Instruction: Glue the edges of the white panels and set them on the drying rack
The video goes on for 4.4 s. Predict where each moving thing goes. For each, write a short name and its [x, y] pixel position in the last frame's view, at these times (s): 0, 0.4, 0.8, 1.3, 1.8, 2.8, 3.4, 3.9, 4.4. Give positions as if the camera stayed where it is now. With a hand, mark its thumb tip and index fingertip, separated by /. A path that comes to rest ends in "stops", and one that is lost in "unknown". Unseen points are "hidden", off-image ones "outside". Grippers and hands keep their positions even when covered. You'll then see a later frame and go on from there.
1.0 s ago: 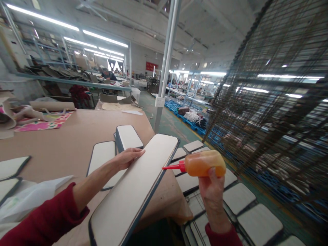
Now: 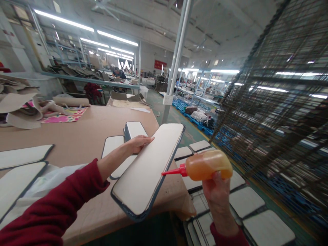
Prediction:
glue squeeze bottle with red nozzle: [206, 166] [205, 169] [202, 172] [202, 173] [205, 179] hidden [224, 185] [241, 190] [242, 182]
white panel with dark trim: [149, 169] [150, 165] [150, 160] [150, 154] [153, 148] [172, 161] [190, 170] [190, 174] [181, 175]
left hand: [156, 141]/[156, 143] [157, 138]/[156, 140] [157, 136]/[155, 139] [150, 134]/[152, 135] [147, 133]/[148, 132] [176, 143]/[177, 139] [196, 151]/[193, 148] [198, 155]/[196, 151] [192, 157]/[192, 154]
right hand: [215, 169]/[216, 152] [214, 173]/[215, 153] [212, 177]/[211, 158] [210, 178]/[210, 159] [210, 183]/[216, 169] unknown

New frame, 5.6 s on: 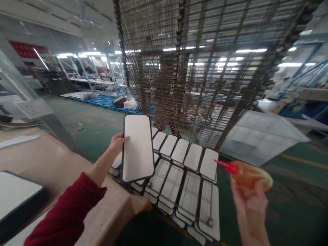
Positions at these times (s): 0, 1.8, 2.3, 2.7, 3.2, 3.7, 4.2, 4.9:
glue squeeze bottle with red nozzle: [249, 176] hidden [198, 171] [171, 173] [132, 178] [125, 167] [109, 133] [116, 130]
white panel with dark trim: [138, 148] [161, 175] [158, 176] stops
white panel with dark trim: [23, 232] [23, 232] [23, 232] [23, 232] outside outside hidden hidden
left hand: [131, 139]/[130, 135] [157, 168]/[158, 167] [159, 149]/[157, 145] [91, 182]/[88, 176] [63, 213]/[61, 204] [56, 200]/[59, 204] [52, 183]/[56, 188] [65, 184]/[71, 187]

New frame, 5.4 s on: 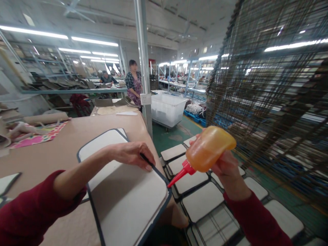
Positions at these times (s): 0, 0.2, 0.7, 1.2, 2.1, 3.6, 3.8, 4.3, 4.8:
glue squeeze bottle with red nozzle: [208, 149] [204, 145] [197, 144] [195, 146] [186, 147] [184, 158] [185, 158] [191, 156] [189, 152]
white panel with dark trim: [126, 193] [126, 192] [123, 189] [122, 186] [116, 187] [117, 180] [118, 179] [118, 187] [127, 187]
left hand: [154, 173]/[153, 176] [151, 170]/[149, 173] [141, 163]/[138, 166] [138, 158]/[130, 163] [132, 155]/[124, 158] [128, 151]/[126, 155] [126, 150]/[125, 153] [125, 150]/[124, 152] [125, 150]/[122, 152]
right hand: [221, 150]/[206, 131] [215, 146]/[203, 129] [208, 144]/[201, 131] [205, 149]/[202, 135] [194, 148]/[193, 135] [191, 161]/[190, 144] [193, 160]/[193, 143] [196, 160]/[201, 145] [193, 155]/[199, 142]

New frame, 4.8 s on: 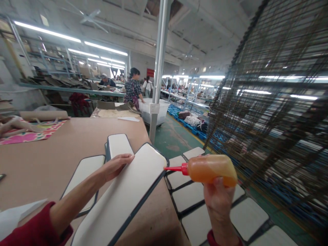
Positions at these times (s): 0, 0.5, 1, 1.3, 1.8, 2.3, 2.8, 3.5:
glue squeeze bottle with red nozzle: [210, 169] [201, 164] [195, 165] [194, 166] [193, 168] [195, 171] [198, 174] [196, 177]
white panel with dark trim: [122, 200] [124, 200] [121, 204] [121, 206] [119, 208] [124, 205] [133, 196] [135, 179]
left hand: [138, 160]/[133, 162] [135, 159]/[132, 164] [135, 160]/[131, 164] [136, 160]/[132, 163] [137, 158]/[134, 161] [141, 153]/[139, 155] [142, 147]/[143, 148] [138, 142]/[144, 143]
right hand: [216, 174]/[218, 160] [207, 167]/[210, 157] [201, 166]/[202, 159] [200, 167]/[200, 159] [200, 168]/[199, 159] [203, 173]/[201, 159] [206, 177]/[203, 159] [205, 181]/[201, 162]

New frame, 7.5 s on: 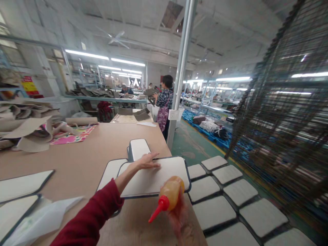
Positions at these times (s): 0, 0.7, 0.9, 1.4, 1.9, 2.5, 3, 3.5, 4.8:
glue squeeze bottle with red nozzle: [171, 193] [210, 171] [211, 167] [210, 175] [209, 184] [209, 193] [211, 194] [214, 193] [206, 190]
white panel with dark trim: [154, 178] [121, 200] [112, 205] [101, 211] [96, 212] [94, 212] [94, 211] [96, 216] [117, 215]
left hand: [159, 166]/[160, 157] [133, 175]/[141, 176] [128, 179]/[136, 181] [124, 183]/[135, 185] [120, 184]/[130, 185] [117, 184]/[129, 185] [117, 183]/[129, 183] [119, 182]/[129, 181] [130, 181]/[137, 180]
right hand: [180, 188]/[171, 184] [221, 170]/[214, 161] [221, 169]/[217, 156] [220, 178]/[215, 160] [221, 191]/[211, 165] [225, 203]/[213, 169] [226, 203]/[217, 169] [225, 203]/[224, 178] [212, 196]/[217, 179]

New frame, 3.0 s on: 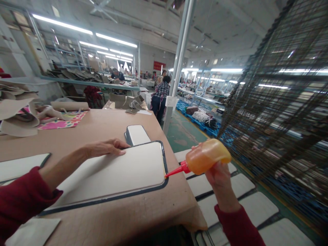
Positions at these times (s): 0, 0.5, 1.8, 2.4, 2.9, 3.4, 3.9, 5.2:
glue squeeze bottle with red nozzle: [206, 157] [208, 157] [201, 157] [196, 158] [193, 160] [191, 162] [189, 164] [181, 172]
white panel with dark trim: [109, 176] [110, 180] [126, 182] [133, 180] [136, 179] [137, 175] [137, 170] [135, 148]
left hand: [126, 155]/[135, 156] [126, 155]/[134, 156] [135, 156]/[140, 157] [140, 153]/[142, 154] [141, 151]/[142, 153] [141, 148]/[141, 150] [141, 145]/[139, 148] [129, 138]/[128, 139]
right hand: [217, 159]/[211, 140] [216, 161]/[216, 147] [206, 159]/[210, 149] [202, 159]/[204, 149] [199, 162]/[201, 150] [197, 164]/[199, 152] [194, 167]/[195, 151] [189, 172]/[189, 162]

